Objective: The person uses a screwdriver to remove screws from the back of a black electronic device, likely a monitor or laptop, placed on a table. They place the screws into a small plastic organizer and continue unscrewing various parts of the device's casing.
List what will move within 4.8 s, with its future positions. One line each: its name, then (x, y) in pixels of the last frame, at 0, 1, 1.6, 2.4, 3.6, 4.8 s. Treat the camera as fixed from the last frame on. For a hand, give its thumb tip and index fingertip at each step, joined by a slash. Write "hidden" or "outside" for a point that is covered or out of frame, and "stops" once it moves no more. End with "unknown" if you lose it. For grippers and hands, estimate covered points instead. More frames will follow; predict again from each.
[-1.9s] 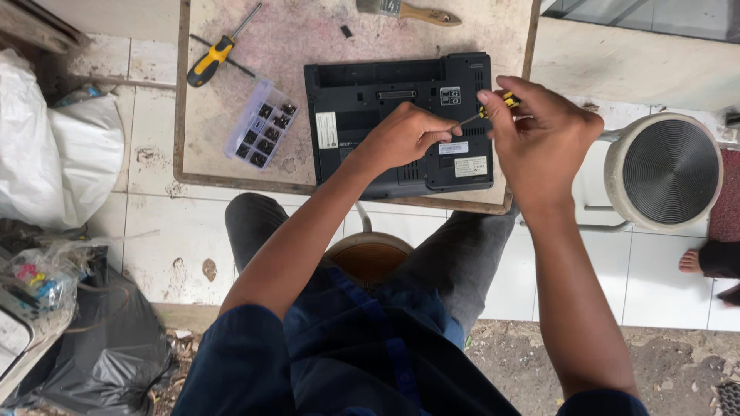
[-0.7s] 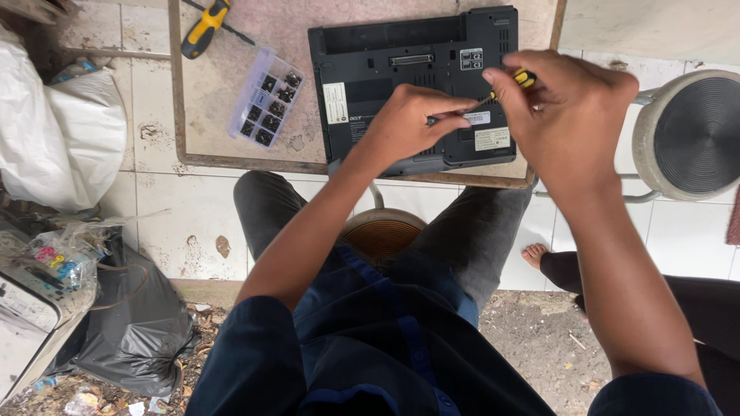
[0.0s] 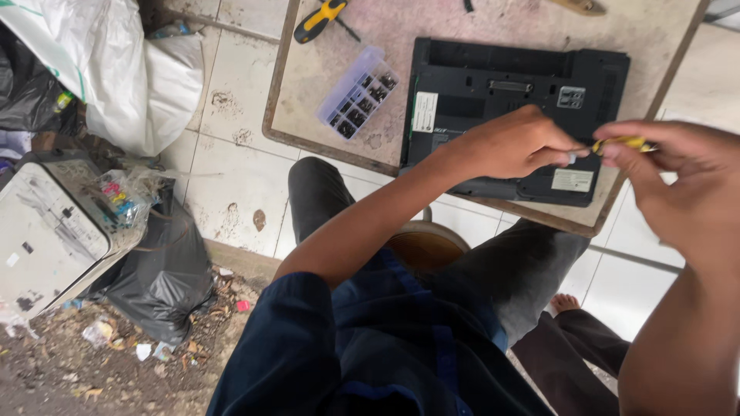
slim yellow and black precision screwdriver: (604, 147) (620, 146) (614, 169) (609, 170) (591, 171) (587, 197)
left hand: (570, 158)/(590, 149) (588, 153)/(553, 153) (547, 186)/(557, 178) (538, 188)/(549, 177) (559, 180)/(555, 187) (573, 197)/(538, 190)
right hand: (608, 136)/(615, 121) (609, 128)/(607, 116) (614, 151)/(625, 151) (593, 155)/(606, 158) (598, 169)/(624, 155) (592, 191)/(595, 187)

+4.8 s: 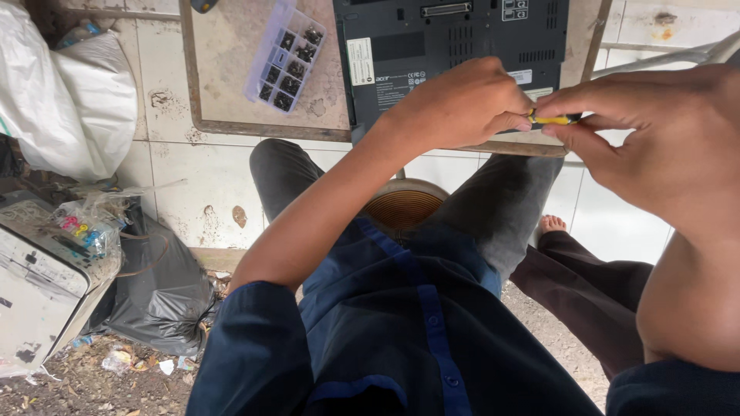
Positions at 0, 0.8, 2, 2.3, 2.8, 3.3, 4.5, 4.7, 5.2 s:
slim yellow and black precision screwdriver: (543, 118) (567, 93) (556, 67) (557, 85) (559, 110) (529, 106) (533, 127) (534, 128) (528, 130)
left hand: (534, 121)/(496, 121) (542, 113)/(523, 118) (514, 114)/(517, 84) (512, 101)/(526, 88) (510, 107)/(538, 107) (458, 118)/(492, 101) (334, 117)/(338, 114) (335, 121)/(341, 118) (333, 121)/(333, 118)
right hand: (548, 110)/(550, 105) (580, 87)/(620, 115) (543, 66)/(599, 78) (568, 99)/(562, 74) (559, 90)/(555, 90) (525, 99)/(530, 103) (525, 116)/(524, 121) (527, 120)/(528, 122) (522, 119)/(521, 124)

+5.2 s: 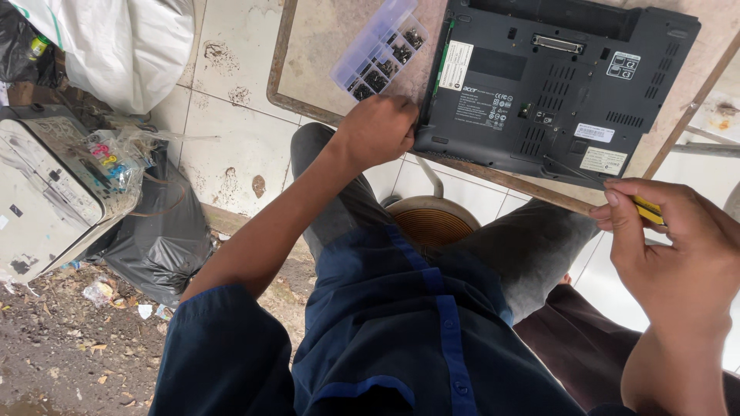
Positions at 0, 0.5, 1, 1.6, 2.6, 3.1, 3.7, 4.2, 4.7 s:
slim yellow and black precision screwdriver: (622, 199) (630, 206) (633, 211) (643, 207) (695, 194) outside (610, 127) (589, 113) (591, 137)
small black plastic cover piece: outside outside outside outside hidden hidden (547, 110) (534, 113) (537, 135)
left hand: (403, 128)/(403, 125) (399, 83)/(397, 81) (384, 22)/(383, 26) outside (525, 88)/(539, 79) (538, 86)/(541, 94) (548, 118)/(540, 86) (530, 122)/(527, 51) (534, 137)/(560, 46)
right hand: (619, 186)/(617, 191) (628, 191)/(622, 193) (627, 195)/(624, 199) (634, 208)/(636, 194) (677, 182)/(702, 172) outside/(738, 106) (570, 115)/(568, 95) (551, 120)/(540, 105) (546, 141)/(538, 125)

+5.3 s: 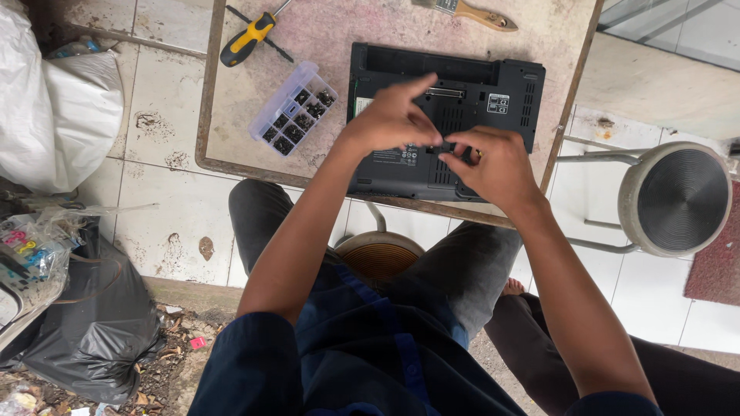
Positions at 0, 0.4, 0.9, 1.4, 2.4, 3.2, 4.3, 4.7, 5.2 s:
slim yellow and black precision screwdriver: (476, 153) (465, 153) (484, 148) (475, 150) (483, 189) (479, 204) hidden hidden hidden
small black plastic cover piece: (444, 147) (436, 145) (451, 130) (446, 140) (444, 143) (421, 146) (428, 141) (426, 144) hidden
left hand: (436, 141)/(434, 80) (420, 113)/(424, 84) (444, 137)/(444, 134) (439, 140)/(440, 134) (444, 139)/(448, 122) (415, 151)/(420, 141) (419, 151)/(421, 142) (424, 151)/(426, 138) (427, 167)/(422, 164)
right hand: (442, 157)/(443, 143) (429, 154)/(433, 138) (445, 137)/(450, 124) (445, 149)/(443, 133) (450, 143)/(444, 148) (457, 138)/(453, 137) (435, 133)/(446, 140) (429, 142)/(447, 146) (439, 153)/(447, 154)

